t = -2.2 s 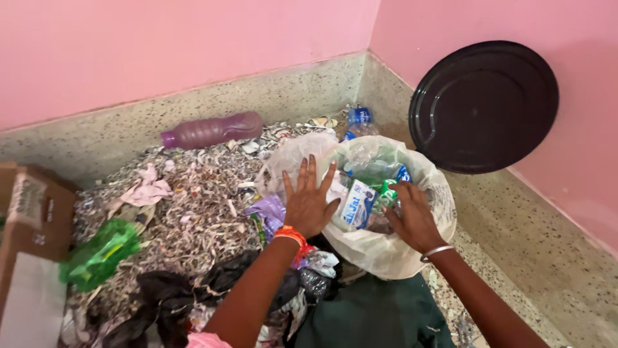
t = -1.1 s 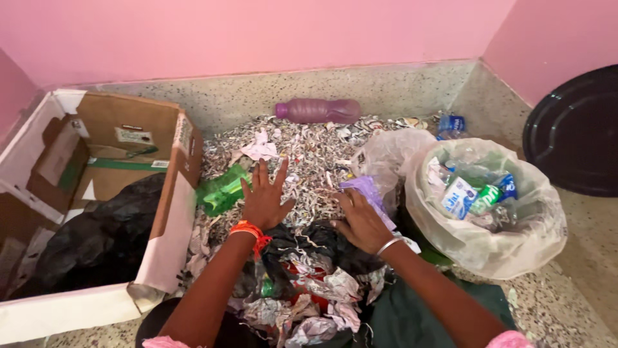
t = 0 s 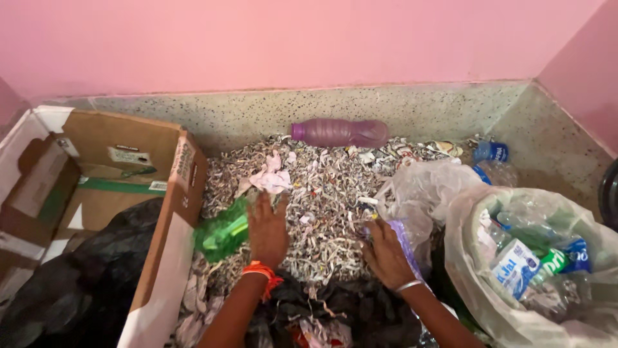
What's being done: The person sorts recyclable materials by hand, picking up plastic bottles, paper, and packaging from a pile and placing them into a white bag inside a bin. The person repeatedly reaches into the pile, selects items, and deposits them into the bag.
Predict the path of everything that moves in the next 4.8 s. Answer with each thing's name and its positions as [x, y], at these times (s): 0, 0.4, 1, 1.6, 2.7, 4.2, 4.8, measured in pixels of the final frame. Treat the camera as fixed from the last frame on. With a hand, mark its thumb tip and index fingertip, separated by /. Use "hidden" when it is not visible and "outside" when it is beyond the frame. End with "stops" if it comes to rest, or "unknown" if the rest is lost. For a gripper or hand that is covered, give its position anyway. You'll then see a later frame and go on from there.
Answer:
crushed green plastic bottle: [222, 232] [211, 244] [239, 233] [298, 222] [306, 227] [532, 245] [544, 292]
crumpled pale pink paper: [270, 177] [270, 177] [270, 177] [270, 177] [271, 186] [455, 228] [464, 227]
left hand: [279, 227]/[281, 191] [256, 242]/[244, 192] [241, 254]/[231, 205] [299, 226]/[294, 208] [264, 212]/[265, 192] [463, 219]/[451, 197] [468, 247]/[468, 247]
right hand: [362, 246]/[367, 221] [363, 245]/[369, 222] [348, 253]/[349, 229] [301, 246]/[329, 202] [300, 244]/[323, 215] [506, 251]/[518, 222] [535, 302]/[534, 252]

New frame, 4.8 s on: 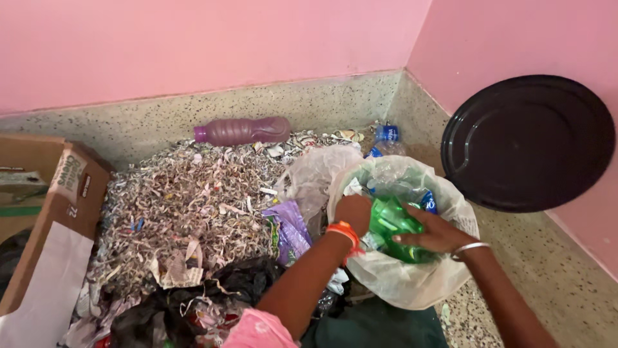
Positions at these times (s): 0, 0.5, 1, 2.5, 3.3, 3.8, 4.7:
crushed green plastic bottle: [398, 230] [389, 230] [391, 227] [397, 215] [397, 215] [386, 224] [398, 226]
left hand: [362, 210]/[363, 211] [354, 234]/[357, 212] [363, 217]/[362, 213] [365, 211]/[356, 209] [366, 216]/[358, 214] [362, 229]/[357, 207] [381, 208]/[388, 201]
right hand: [397, 240]/[402, 204] [392, 244]/[390, 206] [391, 239]/[399, 205] [372, 244]/[368, 235] [362, 244]/[362, 238] [409, 241]/[397, 215] [419, 242]/[415, 216]

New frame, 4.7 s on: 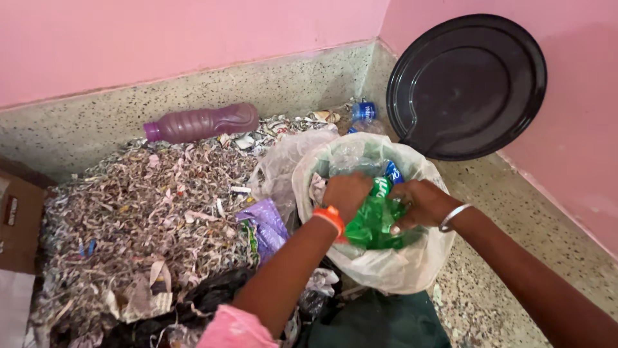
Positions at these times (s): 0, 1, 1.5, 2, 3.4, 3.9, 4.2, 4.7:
crushed green plastic bottle: [375, 220] [378, 223] [375, 223] [367, 220] [374, 224] [366, 220] [393, 188] [369, 189]
left hand: [356, 200]/[363, 191] [365, 238]/[373, 202] [360, 213]/[363, 205] [355, 212]/[363, 196] [357, 236]/[367, 198] [362, 227]/[362, 183] [369, 192]/[328, 160] [389, 184]/[364, 178]
right hand: [398, 234]/[392, 205] [396, 235]/[385, 202] [390, 241]/[382, 202] [377, 243]/[374, 199] [387, 249]/[385, 208] [380, 251]/[377, 200] [404, 213]/[404, 184] [401, 181]/[386, 177]

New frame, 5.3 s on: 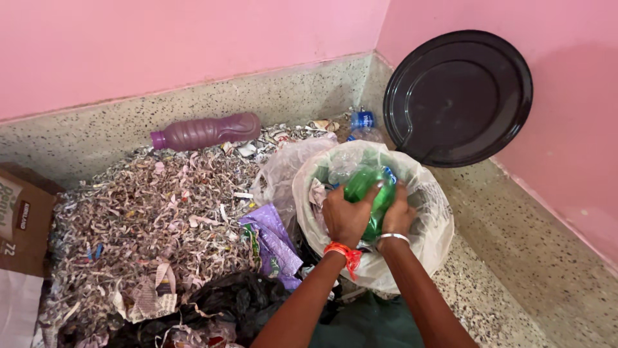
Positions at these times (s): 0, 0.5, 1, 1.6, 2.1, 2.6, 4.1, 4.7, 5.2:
crushed green plastic bottle: [369, 198] [366, 194] [362, 221] [360, 224] [364, 221] [356, 211] [352, 221] stops
left hand: [380, 186]/[361, 187] [347, 182]/[346, 193] [342, 211]/[325, 171] [348, 224]/[360, 198] [350, 231]/[358, 202] [343, 222]/[353, 191] [337, 221]/[328, 189] [306, 229]/[292, 190] [224, 222]/[201, 185]
right hand: [402, 184]/[387, 191] [397, 180]/[387, 184] [370, 201]/[368, 196] [373, 245]/[372, 223] [375, 250]/[384, 232] [353, 235]/[352, 224] [348, 230]/[354, 194] [341, 225]/[352, 190] [296, 227]/[303, 186]

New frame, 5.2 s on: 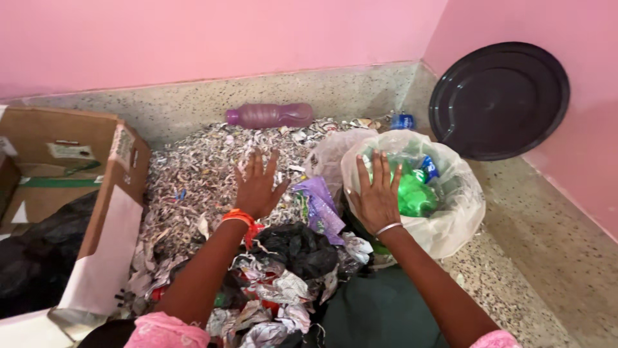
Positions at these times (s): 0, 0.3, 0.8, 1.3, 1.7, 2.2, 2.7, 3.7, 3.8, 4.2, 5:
newspaper scrap: [206, 227] [206, 227] [234, 223] [209, 171] [217, 184] [229, 174] [251, 211] [177, 157] [203, 144] [239, 160] [228, 183]
crumpled black plastic bag: [295, 249] [295, 249] [295, 249] [242, 235] [254, 237] [299, 232] [299, 227] [228, 204] [228, 204] [192, 230] [253, 207]
purple Deep Lagoon wrapper: [319, 206] [319, 206] [319, 206] [319, 206] [319, 206] [319, 206] [314, 188] [247, 150] stops
crumpled white paper: [356, 247] [356, 247] [356, 247] [356, 247] [356, 247] hidden hidden [308, 203] [294, 189] stops
left hand: [288, 182]/[274, 150] [236, 209]/[216, 174] [232, 231]/[228, 217] [209, 177]/[199, 170] [211, 191]/[211, 185] [230, 188]/[232, 184] [260, 231]/[257, 222] [182, 170]/[179, 168] [208, 159]/[208, 158] [249, 184]/[242, 168] [243, 198]/[245, 200]
right hand: [349, 190]/[361, 156] [310, 207]/[313, 174] [285, 231]/[285, 200] [273, 266]/[272, 234] [303, 263]/[291, 256] [338, 239]/[347, 219] [325, 236]/[335, 219] [313, 239]/[312, 221] [293, 219]/[292, 197] [239, 272]/[222, 252] [268, 222]/[277, 191]

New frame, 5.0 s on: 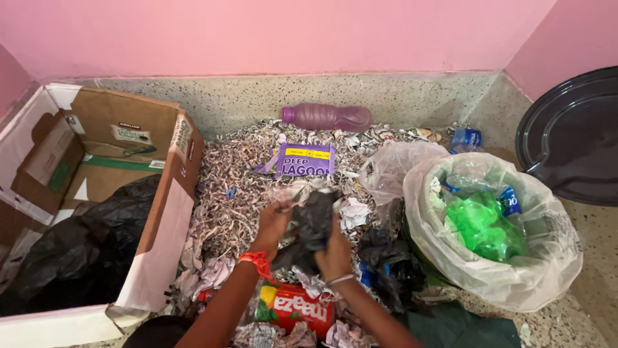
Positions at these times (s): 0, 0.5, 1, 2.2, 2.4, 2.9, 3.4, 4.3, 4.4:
newspaper scrap: [283, 194] [284, 203] [283, 194] [258, 204] [274, 206] [286, 229] [288, 227] [220, 208] [217, 206]
crumpled black plastic bag: [311, 228] [401, 287] [412, 277] stops
crumpled white paper: [354, 212] [354, 212] [354, 212] [354, 212] [354, 212] [362, 225] [303, 225] [238, 208] [237, 208]
crumpled clear plastic: hidden [298, 207] [300, 205] [312, 198] [310, 191] [289, 192] [289, 192] [288, 194] [284, 190]
left hand: [291, 208]/[293, 211] [291, 228]/[288, 214] [291, 218]/[285, 205] [252, 213]/[257, 214] [266, 210]/[266, 212] [278, 238]/[281, 215] [284, 222]/[298, 220] [241, 213]/[234, 206] [240, 213]/[234, 207]
right hand: [318, 240]/[330, 208] [426, 293]/[414, 280] [375, 249]/[367, 229] [319, 229]/[321, 205] [331, 224]/[333, 198] [365, 237]/[370, 220] [305, 229]/[306, 225] [288, 211]/[306, 192] [286, 211]/[303, 201]

